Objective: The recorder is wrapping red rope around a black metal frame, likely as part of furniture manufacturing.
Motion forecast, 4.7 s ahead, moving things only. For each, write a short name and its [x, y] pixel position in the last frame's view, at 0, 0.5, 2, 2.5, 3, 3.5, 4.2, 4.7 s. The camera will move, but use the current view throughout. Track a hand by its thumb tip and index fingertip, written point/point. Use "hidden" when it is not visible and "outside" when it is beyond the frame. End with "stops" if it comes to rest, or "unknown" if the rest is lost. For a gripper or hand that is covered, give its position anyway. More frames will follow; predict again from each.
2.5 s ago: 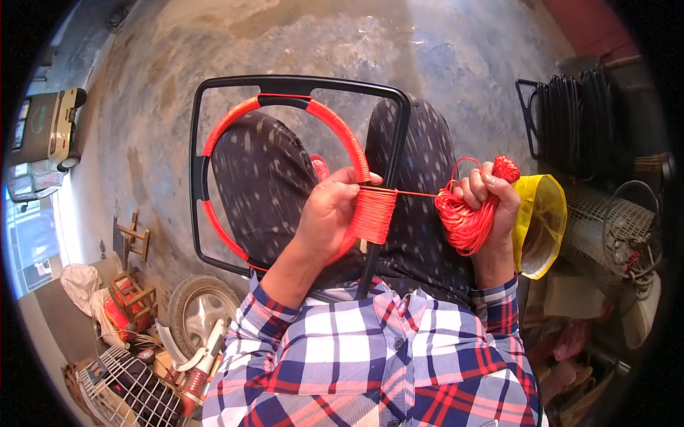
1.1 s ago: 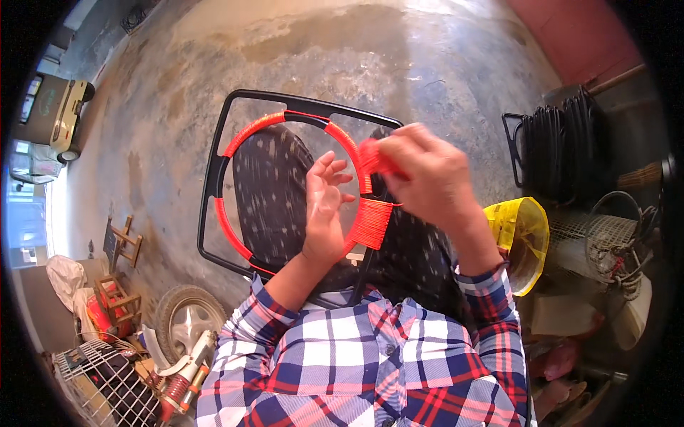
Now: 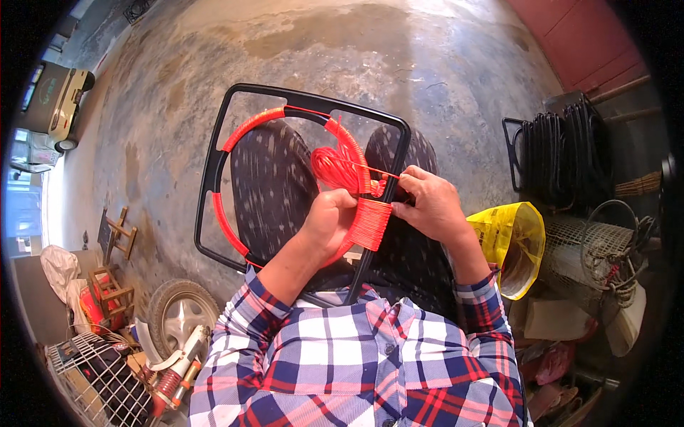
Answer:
bundle of red rope: [340, 173] [392, 178] [434, 222] [438, 225] [437, 227] [440, 231] [529, 218] [480, 226]
left hand: [354, 200]/[376, 183] [356, 195]/[375, 181] [363, 202]/[371, 190] [375, 207]/[379, 195] [370, 200]/[379, 193] [357, 195]/[372, 191] [355, 185]/[376, 188] [349, 175]/[377, 183]
right hand: [394, 206]/[402, 190] [433, 190]/[433, 176] [417, 203]/[425, 188] [429, 204]/[432, 186] [432, 202]/[439, 186] [436, 207]/[441, 191] [548, 198]/[548, 195] [502, 225]/[496, 197]

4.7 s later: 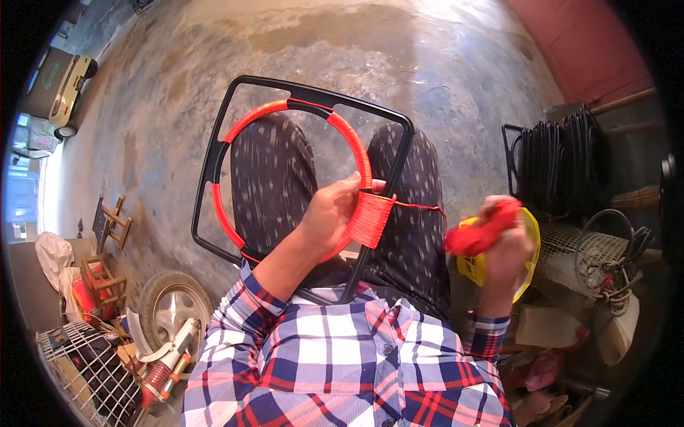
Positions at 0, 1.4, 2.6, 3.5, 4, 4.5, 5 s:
bundle of red rope: [481, 230] [352, 184] [438, 183] [467, 213] [458, 214] [443, 215] [444, 214]
left hand: [352, 173]/[380, 181] [379, 223]/[376, 192] [348, 171]/[375, 170] [352, 173]/[386, 183] [353, 176]/[383, 183] [351, 188]/[379, 180] [345, 193]/[378, 180]
right hand: [502, 230]/[498, 202] [374, 218]/[372, 178] [469, 194]/[475, 172] [511, 172]/[490, 173] [454, 191]/[457, 176] [425, 201]/[432, 186] [429, 200]/[435, 188]

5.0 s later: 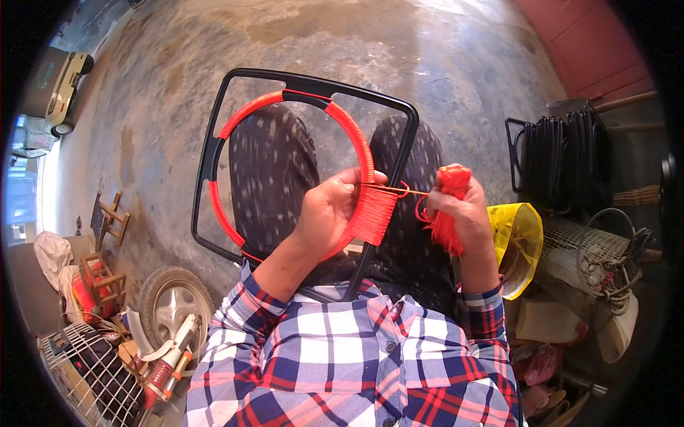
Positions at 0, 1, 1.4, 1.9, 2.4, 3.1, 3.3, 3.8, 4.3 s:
bundle of red rope: [448, 209] [452, 222] [453, 230] [471, 168] [381, 159] [348, 165] [393, 170] [416, 175] [419, 189]
left hand: [347, 187]/[380, 173] [362, 192]/[384, 183] [362, 185]/[380, 177] [341, 165]/[358, 158] [351, 181]/[353, 159] [375, 197]/[386, 176] [377, 192]/[388, 178] [368, 183]/[376, 177] [364, 177]/[375, 163]
right hand: [432, 195]/[439, 182] [463, 203]/[466, 186] [463, 202]/[465, 193] [469, 161]/[476, 134] [420, 163]/[433, 146] [399, 199]/[403, 182] [432, 187]/[427, 172] [424, 187]/[430, 166] [430, 203]/[430, 179]

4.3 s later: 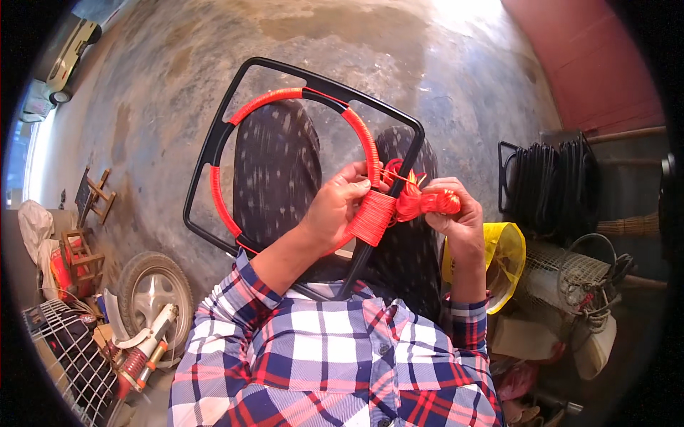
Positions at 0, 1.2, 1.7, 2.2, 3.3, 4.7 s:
bundle of red rope: [419, 199] [453, 195] [433, 196] [433, 212] [403, 201] [421, 220]
left hand: [367, 182]/[379, 170] [374, 192]/[379, 182] [374, 192]/[375, 186] [375, 190]/[378, 183] [376, 186]/[372, 182] [370, 198]/[378, 184]
right hand: [428, 212]/[430, 190] [460, 206]/[456, 180] [430, 208]/[432, 194] [431, 245]/[424, 219] [403, 218]/[399, 197] [406, 198]/[415, 187]

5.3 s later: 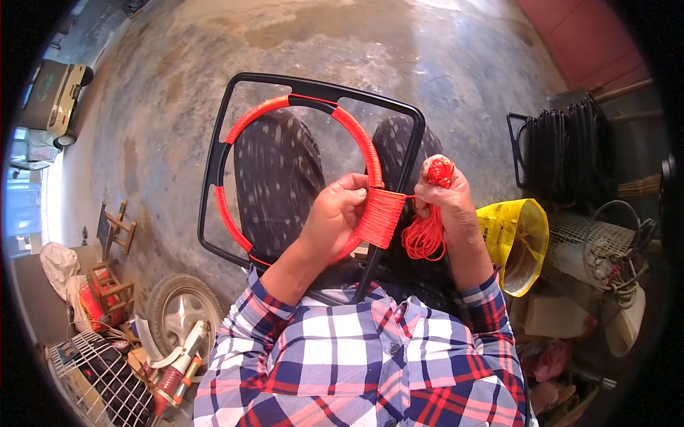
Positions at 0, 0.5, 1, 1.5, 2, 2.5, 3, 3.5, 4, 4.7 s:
bundle of red rope: [429, 213] [427, 215] [452, 215] [537, 204] [411, 222] [418, 216] [338, 159] [416, 180] [476, 187] [539, 196]
left hand: [363, 190]/[376, 180] [363, 189]/[377, 179] [367, 185]/[384, 185] [364, 180]/[380, 180] [359, 174]/[388, 176] [362, 175]/[377, 177] [364, 195]/[362, 191] [356, 189]/[345, 164] [351, 167]/[377, 159] [347, 163]/[388, 170]
right hand: [419, 188]/[430, 174] [415, 194]/[424, 179] [455, 182]/[458, 176] [559, 196]/[552, 193] [413, 237]/[405, 201] [430, 175]/[447, 127] [380, 199]/[379, 149] [430, 192]/[433, 183] [505, 174]/[490, 173] [568, 182]/[562, 187]

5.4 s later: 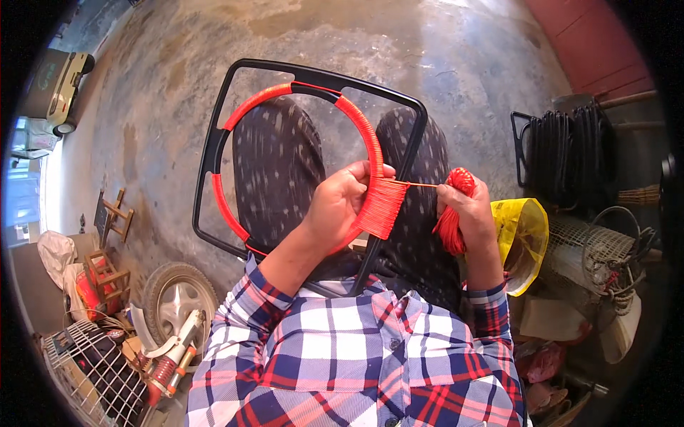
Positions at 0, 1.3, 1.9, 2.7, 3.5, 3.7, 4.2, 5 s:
bundle of red rope: [455, 211] [452, 222] [418, 148] [359, 140] [422, 164] [454, 181] [507, 208] [446, 208]
left hand: [359, 185]/[388, 168] [368, 181]/[388, 171] [364, 176]/[351, 133] [379, 194]/[387, 161] [380, 183]/[387, 169] [374, 179]/[383, 167] [368, 171]/[381, 160] [369, 169]/[377, 169]
right hand: [438, 188]/[446, 195] [437, 203]/[446, 207] [406, 159]/[404, 138] [404, 193]/[414, 177] [463, 176]/[456, 156] [500, 185]/[483, 165] [546, 171]/[517, 152] [440, 184]/[443, 173]

